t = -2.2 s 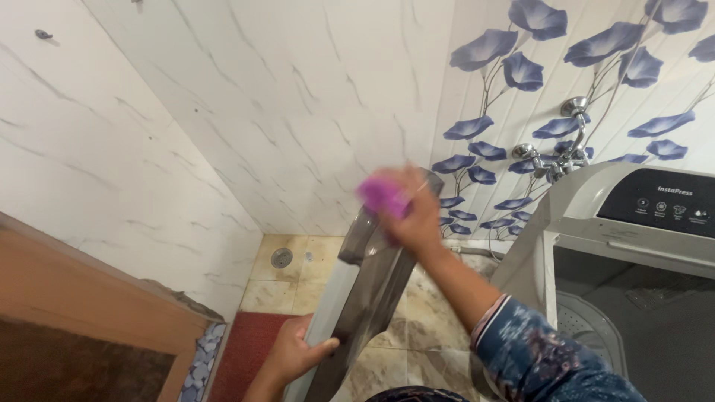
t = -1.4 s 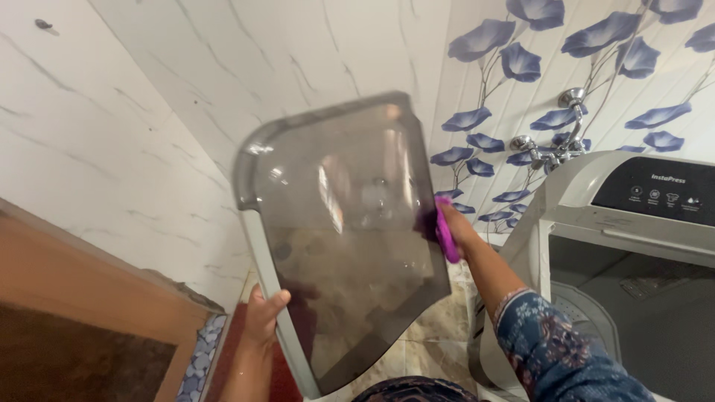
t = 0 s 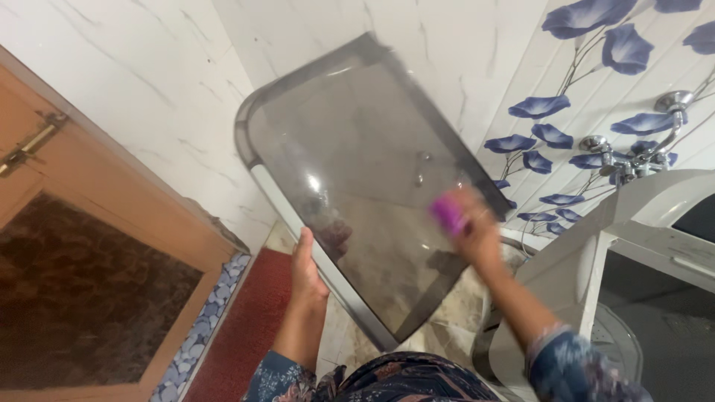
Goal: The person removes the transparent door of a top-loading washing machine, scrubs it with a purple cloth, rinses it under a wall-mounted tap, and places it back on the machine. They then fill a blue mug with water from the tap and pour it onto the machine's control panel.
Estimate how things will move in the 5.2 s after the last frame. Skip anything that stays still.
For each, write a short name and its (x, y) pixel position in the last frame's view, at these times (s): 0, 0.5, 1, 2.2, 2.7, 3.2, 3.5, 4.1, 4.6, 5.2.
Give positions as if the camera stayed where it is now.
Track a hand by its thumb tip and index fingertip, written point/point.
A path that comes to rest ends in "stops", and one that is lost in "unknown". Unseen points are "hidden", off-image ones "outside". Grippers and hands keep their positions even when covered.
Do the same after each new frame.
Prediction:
transparent gray washing machine lid: (369, 190) (427, 217) (427, 228) (411, 208) (409, 199) (371, 189) (405, 201) (375, 210) (359, 206) (376, 167)
purple cloth: (449, 213) (392, 179) (391, 165) (382, 209) (450, 160) (462, 222) (403, 228) (489, 286) (467, 275) (486, 251)
left hand: (305, 225)/(331, 221) (375, 259)/(387, 250) (381, 258)/(389, 252) (342, 232)/(358, 231) (341, 230)/(356, 228) (312, 225)/(335, 220) (353, 228)/(367, 227) (320, 228)/(332, 221) (330, 240)/(331, 233) (333, 262)/(343, 246)
right hand: (458, 210)/(450, 192) (388, 178)/(383, 164) (384, 174)/(371, 160) (385, 218)/(371, 196) (443, 168)/(446, 141) (448, 231)/(450, 210) (400, 236)/(393, 214) (504, 254)/(484, 250) (494, 235)/(451, 244) (487, 224)/(485, 208)

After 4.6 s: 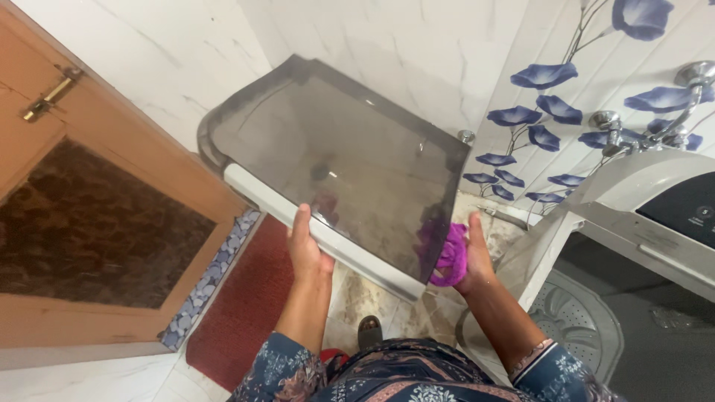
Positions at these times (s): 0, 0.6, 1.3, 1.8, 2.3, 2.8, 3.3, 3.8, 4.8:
transparent gray washing machine lid: (341, 173) (357, 133) (389, 197) (399, 224) (392, 218) (385, 224) (399, 225) (395, 229) (391, 233)
purple cloth: (446, 252) (460, 230) (471, 198) (478, 207) (382, 211) (398, 205) (478, 180) (443, 199) (464, 199)
left hand: (305, 205)/(310, 197) (308, 226)/(322, 212) (329, 250)/(299, 167) (354, 263)/(347, 237) (377, 259)/(367, 239) (372, 259)/(364, 247) (371, 265)/(361, 251) (360, 269)/(352, 251) (359, 273)/(353, 255)
right hand: (478, 214)/(434, 220) (464, 203)/(467, 185) (456, 238)/(439, 165) (469, 242)/(451, 188) (382, 216)/(386, 206) (390, 210)/(390, 193) (457, 179)/(459, 165) (428, 201)/(428, 178) (452, 197)/(451, 180)

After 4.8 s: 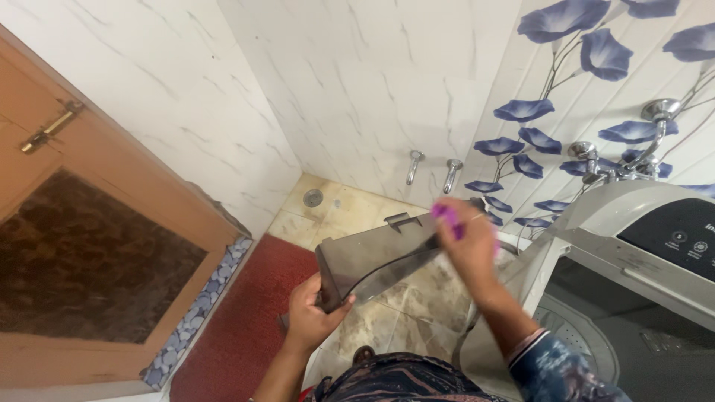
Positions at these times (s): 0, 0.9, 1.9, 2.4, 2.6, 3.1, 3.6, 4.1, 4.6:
transparent gray washing machine lid: (382, 257) (367, 255) (360, 235) (373, 250) (365, 236) (347, 211) (332, 230) (368, 252) (401, 270)
purple cloth: (450, 221) (475, 222) (470, 197) (487, 174) (473, 208) (454, 271) (470, 244) (438, 240) (430, 239)
left hand: (352, 298)/(346, 280) (304, 281)/(303, 257) (277, 276)/(268, 241) (300, 279)/(298, 250) (284, 274)/(276, 243) (248, 260)/(247, 237) (229, 286)/(239, 273) (295, 260)/(250, 222) (366, 303)/(362, 286)
right hand: (438, 220)/(436, 203) (495, 187)/(494, 174) (490, 163)/(475, 157) (504, 154)/(493, 144) (487, 179)/(478, 174) (474, 239)/(448, 243) (472, 231)/(453, 219) (415, 266)/(400, 228) (427, 268)/(406, 240)

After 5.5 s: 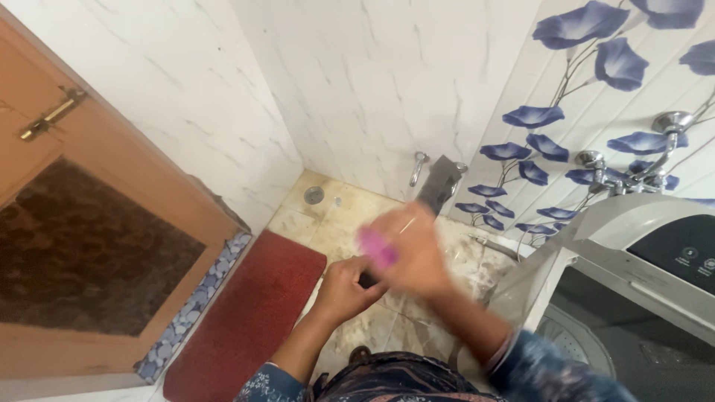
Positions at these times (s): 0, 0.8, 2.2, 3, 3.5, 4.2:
transparent gray washing machine lid: (404, 234) (400, 267) (391, 240) (389, 288) (377, 249) (381, 245)
purple cloth: (378, 247) (456, 197) (483, 238) (431, 258) (416, 198) (365, 242)
left hand: (388, 284)/(378, 269) (377, 313)/(365, 295) (292, 244)/(290, 208) (359, 287)/(352, 243) (363, 276)/(340, 252) (361, 279)/(336, 259)
right hand: (375, 238)/(371, 225) (445, 196)/(443, 193) (490, 246)/(468, 233) (421, 277)/(415, 269) (429, 127)/(415, 146) (348, 237)/(347, 220)

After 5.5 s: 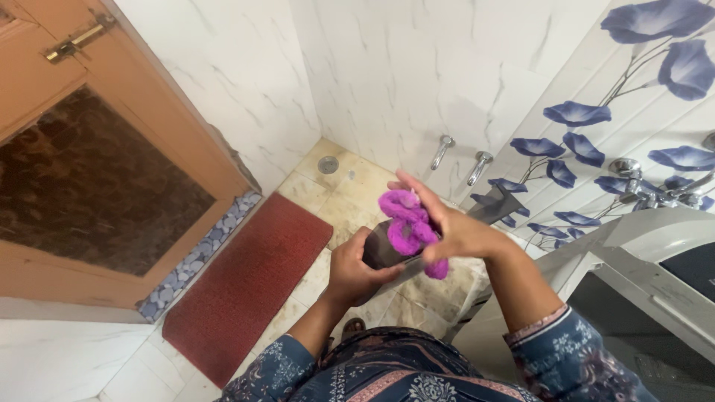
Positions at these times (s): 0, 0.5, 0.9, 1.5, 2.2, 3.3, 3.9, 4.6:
transparent gray washing machine lid: (425, 240) (417, 233) (432, 229) (435, 232) (431, 239) (379, 240) (376, 243) (418, 244)
purple cloth: (410, 227) (406, 237) (405, 239) (416, 252) (422, 261) (525, 224) (528, 225) (452, 240)
left hand: (405, 268)/(382, 241) (395, 262)/(374, 237) (395, 270)/(374, 240) (382, 285)/(361, 254) (381, 285)/(362, 252) (221, 236)/(234, 233) (207, 224)/(231, 215) (381, 262)/(377, 226)
right hand: (412, 247)/(397, 179) (405, 248)/(402, 234) (407, 255)/(406, 241) (419, 261)/(419, 247) (420, 270)/(421, 256) (509, 228)/(512, 182) (510, 243)/(506, 171) (441, 271)/(423, 208)

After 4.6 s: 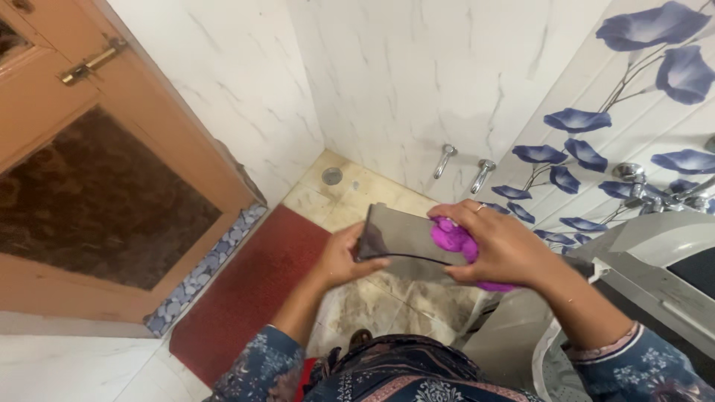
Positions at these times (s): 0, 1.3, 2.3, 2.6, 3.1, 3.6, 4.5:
transparent gray washing machine lid: (425, 246) (357, 263) (417, 236) (403, 231) (406, 238) (387, 198) (466, 218)
purple cloth: (458, 241) (409, 230) (514, 218) (495, 196) (512, 215) (519, 228) (414, 154)
left hand: (388, 264)/(385, 229) (409, 262)/(401, 252) (373, 272)/(363, 250) (368, 261)/(358, 243) (337, 248)/(332, 225) (276, 208)/(290, 200) (361, 226)/(354, 212)
right hand: (448, 272)/(429, 210) (410, 247)/(398, 228) (503, 200)/(502, 187) (469, 207)/(466, 197) (537, 193)/(526, 182) (540, 205)/(536, 202) (421, 165)/(409, 144)

